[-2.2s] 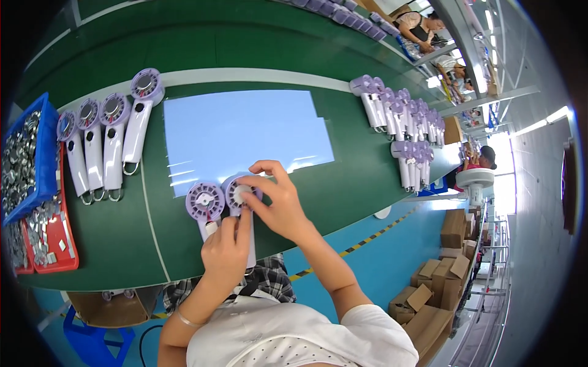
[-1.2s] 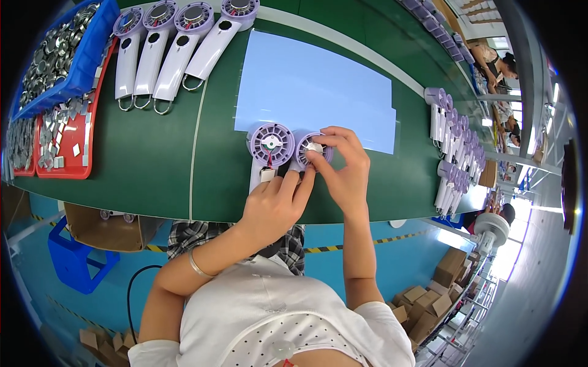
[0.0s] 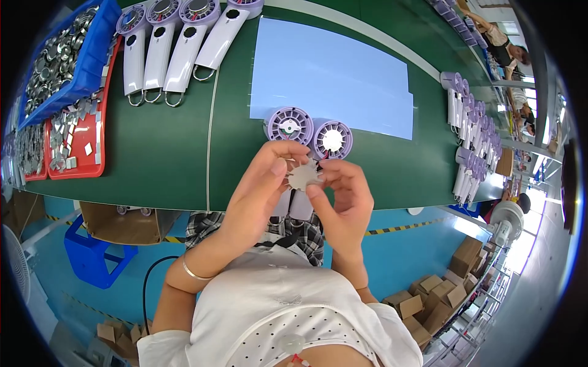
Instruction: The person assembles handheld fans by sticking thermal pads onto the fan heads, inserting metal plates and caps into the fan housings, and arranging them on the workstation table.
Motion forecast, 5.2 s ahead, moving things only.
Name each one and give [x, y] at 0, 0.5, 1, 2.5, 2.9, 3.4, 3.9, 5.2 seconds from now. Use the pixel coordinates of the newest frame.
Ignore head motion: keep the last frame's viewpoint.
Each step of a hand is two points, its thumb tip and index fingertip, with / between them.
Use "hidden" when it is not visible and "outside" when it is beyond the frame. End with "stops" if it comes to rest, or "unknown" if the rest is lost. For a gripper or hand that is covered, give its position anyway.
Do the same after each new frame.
purple handheld fan: [288, 136] [288, 136] [281, 155] stops
round toothed metal plate: [303, 174] [303, 168] [288, 131] stops
left hand: [281, 163]/[305, 152] [286, 173]/[284, 153] [288, 165]/[289, 146] [291, 163]/[291, 148] [290, 163]/[292, 148] [295, 179]/[294, 152] [291, 210]/[303, 204] [289, 222]/[302, 204]
right hand: [306, 188]/[320, 164] [317, 168]/[321, 152] [306, 131]/[306, 118] [298, 134]/[299, 123] [298, 136]/[299, 120] [315, 159]/[332, 109] [378, 112]/[385, 99] [400, 104]/[403, 103]

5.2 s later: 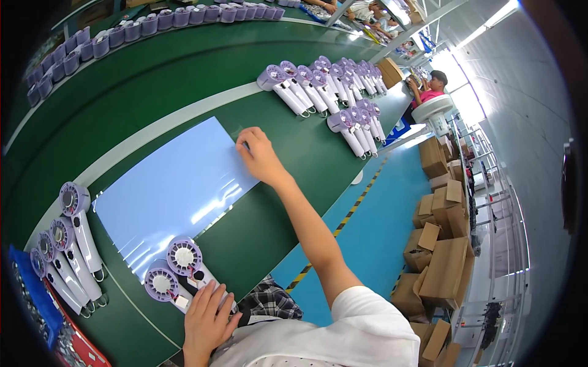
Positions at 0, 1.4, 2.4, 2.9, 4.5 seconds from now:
small blue thermal pad: [242, 147] [187, 281] [183, 260] [183, 257] [182, 255]
left hand: [235, 314]/[229, 298] [201, 278]/[195, 276] [237, 302]/[234, 292] [237, 301]/[234, 292] unknown
right hand: [238, 149]/[238, 146] [207, 273]/[202, 264] [198, 251]/[200, 246] [195, 248]/[199, 243] [194, 245]/[197, 242]

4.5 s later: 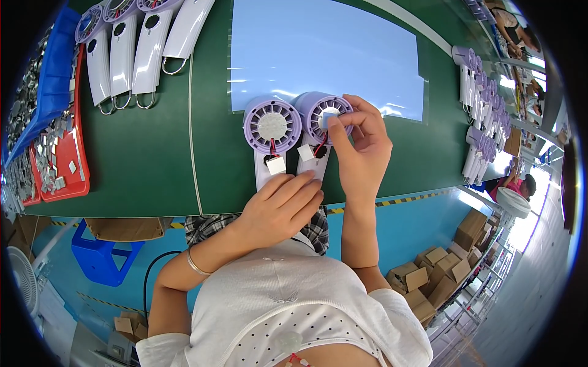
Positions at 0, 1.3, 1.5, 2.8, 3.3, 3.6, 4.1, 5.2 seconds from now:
small blue thermal pad: hidden [420, 80] [419, 79] [312, 180] [294, 188] [305, 163] [266, 138] [264, 133]
right hand: [331, 120]/[335, 119] [417, 81]/[420, 77] [418, 77]/[419, 76] [325, 163]/[324, 146] [304, 178]/[310, 168] [308, 161]/[315, 156] [286, 138]/[291, 139] [286, 133]/[293, 138]

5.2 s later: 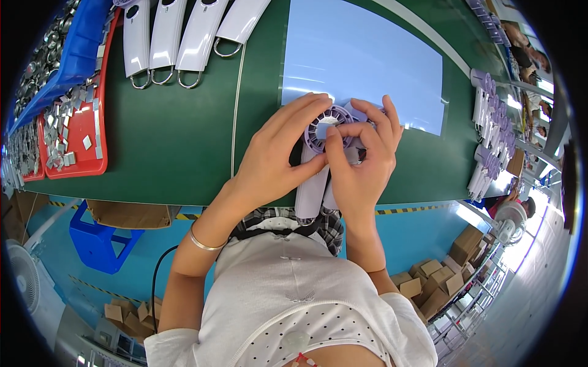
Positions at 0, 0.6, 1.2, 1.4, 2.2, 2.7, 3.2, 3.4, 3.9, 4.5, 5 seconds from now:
small square metal block: hidden hidden hidden hidden hidden hidden hidden hidden hidden [81, 124] [327, 189]
left hand: [320, 153]/[330, 101] [323, 154]/[329, 102] [324, 155]/[328, 103] [320, 153]/[325, 102] [68, 128]/[46, 124] [95, 119]/[86, 116] [114, 136]/[104, 127] [111, 139]/[103, 124] [103, 134]/[94, 125] [85, 125]/[86, 117] [319, 193]/[319, 190]
right hand: [329, 134]/[335, 139] [334, 133]/[339, 137] [339, 136]/[359, 125] [353, 137]/[381, 106] [377, 126]/[386, 115] [387, 124]/[395, 111] [385, 124]/[390, 112] [384, 124]/[389, 111] [383, 122]/[386, 110] [387, 126]/[390, 116] [334, 205]/[339, 190]

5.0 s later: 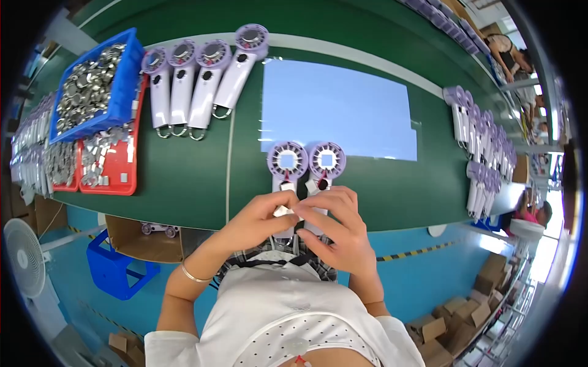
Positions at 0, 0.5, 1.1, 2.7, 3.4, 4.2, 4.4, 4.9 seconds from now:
purple handheld fan: [286, 181] [286, 181] [286, 181] [286, 181] [286, 181] [286, 181] [286, 181] [293, 191]
small square metal block: [296, 213] [319, 218] [336, 165] [331, 163] stops
small square metal block: hidden hidden hidden hidden [285, 213] [287, 184] [290, 165] [286, 163]
left hand: [295, 219]/[296, 218] [320, 218]/[311, 218] [319, 226]/[323, 211] [321, 226]/[326, 213] [262, 183]/[304, 167] [270, 199]/[277, 168] [276, 191]/[269, 144] [289, 187]/[288, 141]
right hand: [307, 228]/[304, 212] [321, 221]/[321, 206] [341, 174]/[341, 160] [334, 172]/[338, 154] [305, 215]/[302, 201] [303, 194]/[301, 179] [307, 173]/[305, 160] [304, 170]/[299, 157]

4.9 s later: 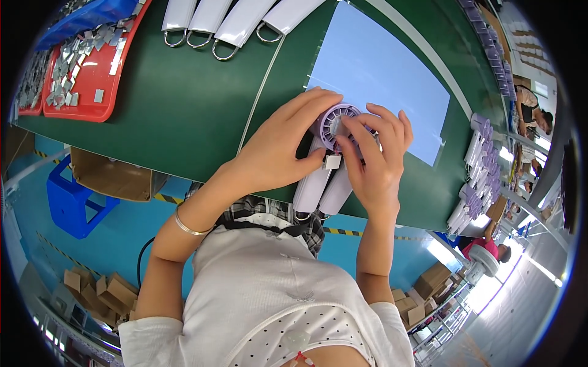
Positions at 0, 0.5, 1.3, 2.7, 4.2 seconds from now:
purple handheld fan: [322, 157] [324, 158] [331, 160] [334, 148] [334, 148]
purple handheld fan: [345, 174] [345, 174] [358, 166] stops
small blue thermal pad: hidden hidden hidden [430, 136] [370, 175]
left hand: [316, 150]/[339, 99] [323, 151]/[339, 101] [312, 149]/[329, 98] [317, 213]/[334, 202] [362, 177]/[367, 167]
right hand: [341, 138]/[345, 123] [339, 137]/[343, 123] [345, 154]/[396, 117] [433, 136]/[434, 136] [365, 178]/[372, 170]

